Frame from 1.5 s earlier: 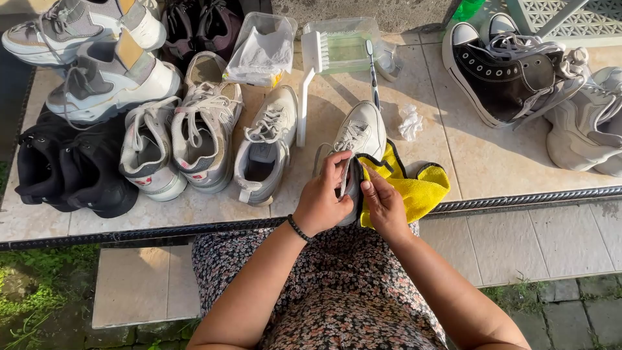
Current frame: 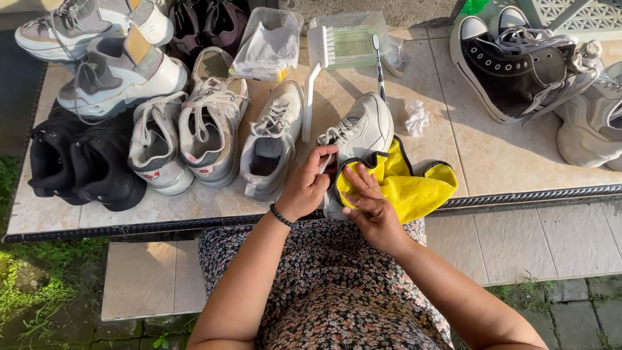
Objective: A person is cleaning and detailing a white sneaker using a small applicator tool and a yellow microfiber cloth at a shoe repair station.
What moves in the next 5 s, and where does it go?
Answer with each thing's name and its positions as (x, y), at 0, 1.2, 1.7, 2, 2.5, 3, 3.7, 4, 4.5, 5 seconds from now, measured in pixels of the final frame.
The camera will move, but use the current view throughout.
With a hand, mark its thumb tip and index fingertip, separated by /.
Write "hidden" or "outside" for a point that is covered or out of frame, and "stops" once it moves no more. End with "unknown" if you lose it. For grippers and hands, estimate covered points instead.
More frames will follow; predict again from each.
white lace-up sneaker: (358, 148) (351, 155) (351, 151) (350, 149) (351, 148) (346, 151) (343, 145) stops
yellow microfiber cloth with black trim: (402, 185) (408, 180) (412, 169) (421, 169) (415, 160) stops
black and white toothbrush: (380, 72) (380, 72) (380, 72) (380, 72) (380, 72) (378, 75) (379, 56) (371, 50) (382, 42) (380, 56)
left hand: (322, 175)/(336, 146) (343, 181)/(337, 147) (336, 177)/(330, 147) (335, 174)/(331, 147) (346, 187)/(342, 157) (337, 190)/(336, 153) (337, 182)/(333, 149) (339, 181)/(334, 149) (341, 183)/(331, 148) (337, 185)/(331, 145)
right hand: (340, 208)/(337, 192) (364, 149)/(360, 132) (441, 117)/(431, 113) (433, 121)/(428, 112) (399, 125)/(395, 117) (373, 99)/(386, 91) (381, 71)/(385, 62) (378, 58)/(375, 56) (387, 66)/(391, 53) (386, 80)/(388, 68)

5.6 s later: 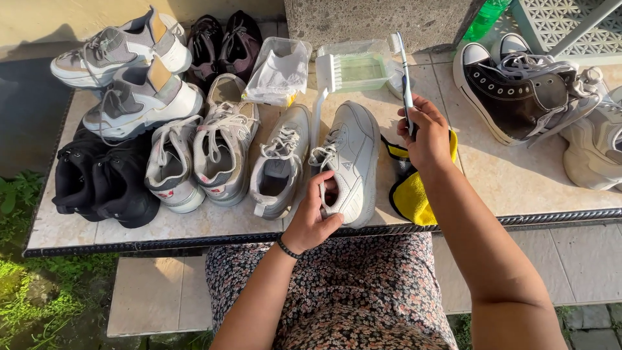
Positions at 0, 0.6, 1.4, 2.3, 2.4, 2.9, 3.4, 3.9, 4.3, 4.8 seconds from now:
black and white toothbrush: (407, 88) (381, 205) (377, 210) (381, 211) (385, 229) (382, 221) (378, 187) (373, 187) (367, 203) (372, 214)
left hand: (337, 215)/(329, 173) (342, 195)/(339, 177) (350, 201)/(349, 179) (350, 202)/(344, 177) (351, 203)/(345, 177) (352, 204)/(346, 178) (342, 207)/(348, 176) (342, 209)/(346, 175) stops
right hand: (412, 112)/(408, 99) (394, 243)/(391, 216) (384, 243)/(383, 219) (388, 248)/(387, 225) (391, 267)/(390, 244) (390, 259)/(389, 234) (389, 217)/(389, 192) (383, 214)/(382, 188) (378, 233)/(375, 205) (382, 245)/(381, 218)

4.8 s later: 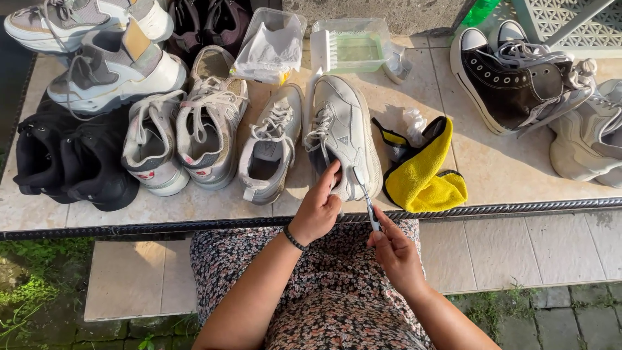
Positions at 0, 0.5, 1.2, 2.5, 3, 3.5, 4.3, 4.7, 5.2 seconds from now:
black and white toothbrush: (368, 203) (366, 222) (380, 168) (370, 222) (367, 217) (378, 216) (376, 183) (373, 174) (374, 181)
left hand: (336, 195)/(338, 162) (336, 194)/(338, 163) (335, 199)/(339, 161) (335, 207)/(341, 182) (337, 205)/(342, 181) (349, 195)/(342, 173) (355, 191)/(350, 154) (354, 192)/(350, 153) (353, 191)/(348, 160)
right hand: (376, 234)/(376, 207) (371, 256)/(373, 228) (390, 197)/(387, 172) (373, 253)/(375, 227) (369, 246)/(370, 220) (388, 249)/(385, 220) (389, 215)/(384, 190) (386, 203)/(381, 177) (387, 212)/(383, 187)

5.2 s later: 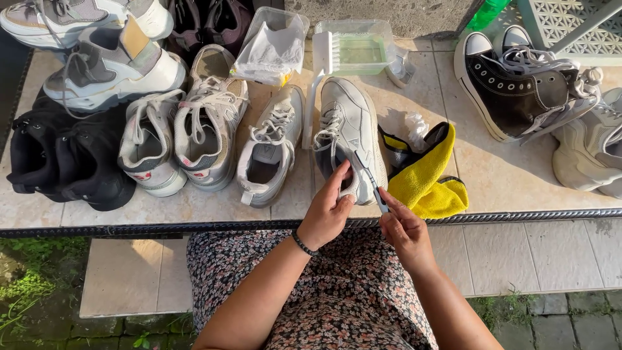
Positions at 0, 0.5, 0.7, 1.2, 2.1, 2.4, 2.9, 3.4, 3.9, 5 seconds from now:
black and white toothbrush: (373, 185) (400, 219) (393, 199) (379, 216) (373, 230) (377, 218) (375, 220) (386, 219) (372, 215) (370, 213)
left hand: (352, 195)/(348, 163) (356, 201)/(353, 175) (352, 199)/(355, 181) (353, 199)/(357, 181) (352, 205)/(354, 189) (357, 203)/(355, 192) (351, 193)/(354, 182) (342, 194)/(351, 184) (341, 193)/(353, 184) (329, 186)/(343, 182)
right hand: (387, 216)/(383, 191) (410, 244)/(403, 217) (404, 225)/(400, 200) (384, 245)/(384, 221) (373, 260)/(375, 235) (375, 244)/(373, 223) (384, 228)/(374, 223) (394, 222)/(387, 221) (378, 217)/(372, 217) (378, 215)/(372, 213)

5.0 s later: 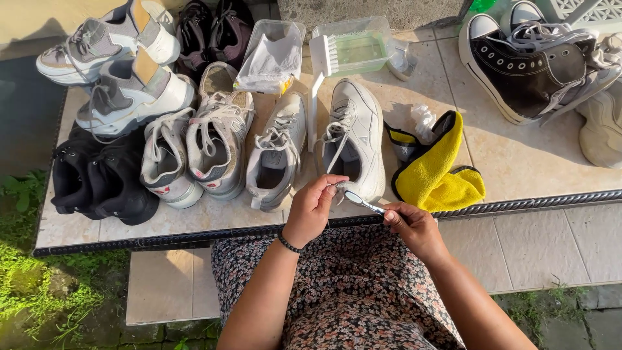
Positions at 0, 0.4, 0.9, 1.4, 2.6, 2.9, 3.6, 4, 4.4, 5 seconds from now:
black and white toothbrush: (379, 210) (384, 212) (371, 203) (368, 203) (383, 209) (366, 200) (375, 211) (370, 205) stops
left hand: (331, 187)/(345, 181) (330, 188)/(344, 183) (325, 189)/(339, 184) (321, 188)/(336, 183) (320, 188)/(335, 184) (325, 188)/(340, 182) (318, 189)/(332, 184) (319, 190)/(333, 183) (321, 190)/(334, 185) (311, 194)/(321, 184)
right hand: (387, 212)/(381, 211) (396, 218)/(392, 209) (380, 206)/(377, 199) (377, 206)/(373, 199) (393, 212)/(389, 205) (375, 202)/(371, 197) (386, 214)/(381, 209) (381, 207)/(376, 203) (383, 203)/(376, 200) (378, 205)/(371, 201)

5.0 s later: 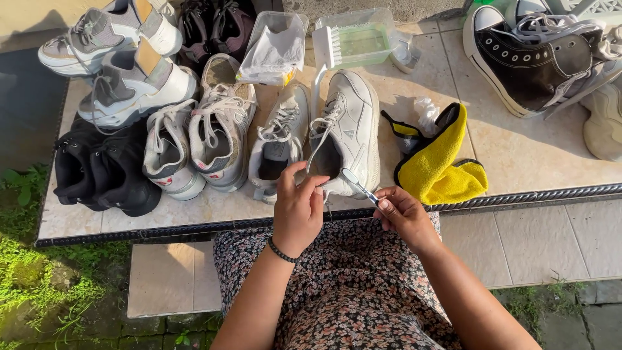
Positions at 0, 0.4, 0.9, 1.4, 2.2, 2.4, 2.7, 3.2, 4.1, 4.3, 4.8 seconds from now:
black and white toothbrush: (372, 197) (376, 206) (372, 208) (376, 211) (378, 183) (382, 201) (377, 178) (388, 180) (380, 178) stops
left hand: (315, 189)/(325, 179) (326, 188)/(333, 183) (327, 183)/(329, 183) (327, 182)/(330, 186) (325, 185)/(326, 189) (325, 184)/(327, 188) (329, 186)/(331, 190) (335, 189)/(335, 193) (337, 194)/(334, 194) (341, 197)/(338, 198) (344, 196)/(338, 197)
right hand: (381, 201)/(375, 196) (385, 213)/(380, 213) (381, 219)/(377, 215) (384, 225)/(382, 206) (387, 195)/(381, 175) (392, 223)/(388, 198) (389, 198)/(385, 179) (404, 196)/(394, 179) (396, 195)/(386, 174) (391, 190)/(381, 171) (398, 195)/(388, 175)

